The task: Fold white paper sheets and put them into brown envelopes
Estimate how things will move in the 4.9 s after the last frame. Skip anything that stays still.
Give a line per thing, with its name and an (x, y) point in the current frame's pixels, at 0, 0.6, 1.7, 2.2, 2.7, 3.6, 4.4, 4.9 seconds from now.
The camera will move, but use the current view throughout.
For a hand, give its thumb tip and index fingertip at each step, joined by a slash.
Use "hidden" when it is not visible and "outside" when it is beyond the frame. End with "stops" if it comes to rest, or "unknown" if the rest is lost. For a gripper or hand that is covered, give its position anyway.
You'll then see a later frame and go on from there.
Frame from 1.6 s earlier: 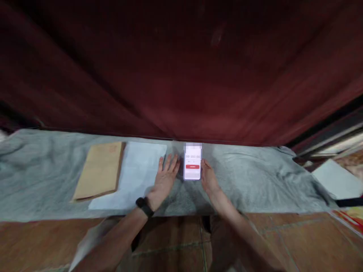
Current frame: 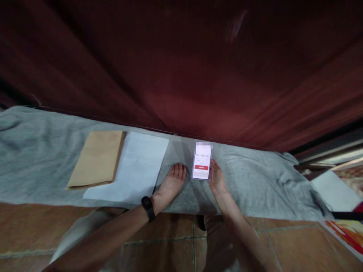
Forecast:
smartphone in a lavender case: (202, 161) (201, 161) hidden (244, 166) (243, 167) stops
white paper sheet: (138, 168) (138, 168) (138, 168) (138, 168) (138, 168) (138, 168) (141, 164) (174, 174)
left hand: (179, 177)/(185, 169) (186, 166)/(189, 162) (186, 179)/(190, 176) (187, 179)/(190, 175) (186, 180)/(189, 174) (175, 167)/(176, 160) (151, 171)/(149, 174) (197, 181)/(195, 181)

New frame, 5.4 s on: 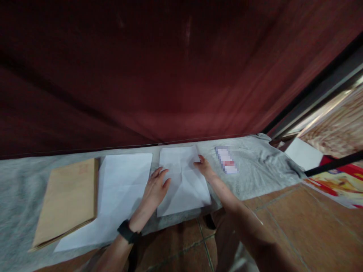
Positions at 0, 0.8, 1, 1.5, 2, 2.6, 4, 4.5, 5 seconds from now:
left hand: (167, 178)/(168, 171) (173, 176)/(172, 166) (174, 177)/(171, 165) (179, 166)/(178, 156) (174, 170)/(168, 160) (181, 198)/(180, 183) (191, 217)/(189, 195) (188, 215)/(187, 197) (181, 193)/(183, 186)
right hand: (194, 164)/(194, 157) (176, 178)/(175, 167) (182, 174)/(183, 162) (178, 177)/(180, 164) (182, 177)/(187, 164) (179, 182)/(180, 170) unknown

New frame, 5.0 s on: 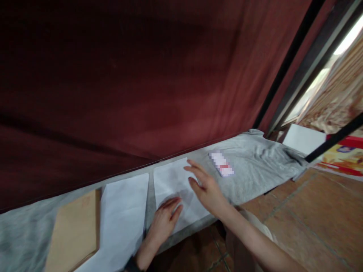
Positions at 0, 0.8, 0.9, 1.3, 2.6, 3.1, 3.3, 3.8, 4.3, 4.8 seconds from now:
left hand: (179, 208)/(182, 200) (170, 189)/(167, 179) (172, 195)/(171, 183) (178, 206)/(176, 190) (180, 229)/(189, 208) (187, 229)/(189, 211) (176, 201)/(176, 187) (171, 186)/(167, 177) (180, 206)/(178, 191) (184, 227)/(192, 212)
right hand: (185, 184)/(178, 173) (175, 202)/(176, 187) (176, 200)/(176, 187) (183, 196)/(180, 186) (185, 202)/(179, 194) (185, 193)/(180, 183) (183, 198)/(178, 187) (181, 198)/(178, 186) (184, 197)/(179, 187) (198, 213)/(189, 195)

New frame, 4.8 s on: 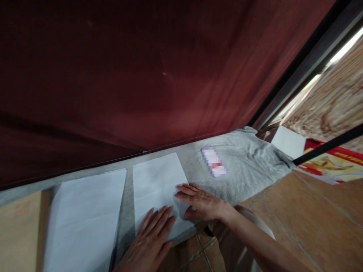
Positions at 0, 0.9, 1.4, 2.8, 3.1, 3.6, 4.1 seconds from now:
white paper sheet: (160, 196) (162, 193) (161, 193) (163, 189) (165, 188) stops
right hand: (185, 220)/(175, 197) (191, 209)/(182, 208) (189, 197)/(192, 202) (185, 181)/(188, 185) (185, 180)/(189, 183) stops

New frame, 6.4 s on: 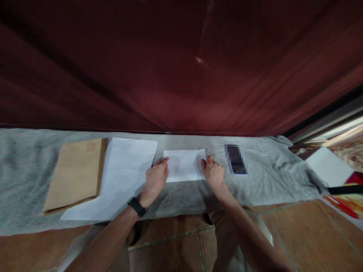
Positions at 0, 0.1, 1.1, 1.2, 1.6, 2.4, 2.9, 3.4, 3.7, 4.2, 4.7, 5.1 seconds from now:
white paper sheet: (185, 165) (184, 165) (184, 165) (184, 165) (185, 165) (184, 165) (184, 165) (184, 165) (184, 164) (186, 171) (185, 170) (182, 178)
left hand: (165, 166)/(168, 160) (166, 166)/(168, 160) (164, 167)/(168, 160) (164, 167)/(167, 160) (179, 171)/(181, 161) (176, 173)/(175, 159) (171, 173)/(169, 159) (179, 177)/(181, 164) (177, 179)/(178, 166) (169, 179)/(176, 170) (180, 176)/(182, 165) (184, 178)/(186, 166)
right hand: (204, 161)/(207, 161) (204, 161)/(207, 160) (190, 170)/(191, 159) (190, 170)/(191, 159) (190, 170)/(191, 159) (189, 170)/(191, 158) (200, 166)/(205, 156) (186, 166)/(186, 156) (196, 157)/(197, 149) (201, 160)/(199, 159) (203, 169)/(201, 171) (195, 186)/(196, 187)

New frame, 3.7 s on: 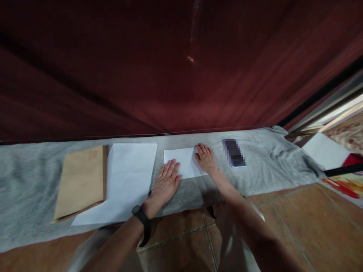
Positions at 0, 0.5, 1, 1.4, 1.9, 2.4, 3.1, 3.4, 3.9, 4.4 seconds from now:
white paper sheet: (185, 162) (187, 169) (186, 167) (184, 175) (185, 176) (182, 176) (183, 174) (184, 173) (188, 169) (187, 168)
left hand: (179, 177)/(179, 165) (172, 178)/(177, 169) (181, 174)/(183, 163) (186, 176)/(187, 164) (180, 166)/(180, 156) (178, 166)/(176, 155) (196, 204)/(195, 183) (193, 202)/(195, 185) (193, 199)/(196, 182) (195, 207)/(197, 188)
right hand: (196, 155)/(196, 147) (200, 157)/(198, 156) (203, 165)/(201, 167) (197, 182)/(198, 183) (199, 178)/(204, 183) (183, 173)/(181, 163) (194, 162)/(193, 155) (193, 161)/(193, 163) (197, 158)/(197, 153) (176, 173)/(170, 169)

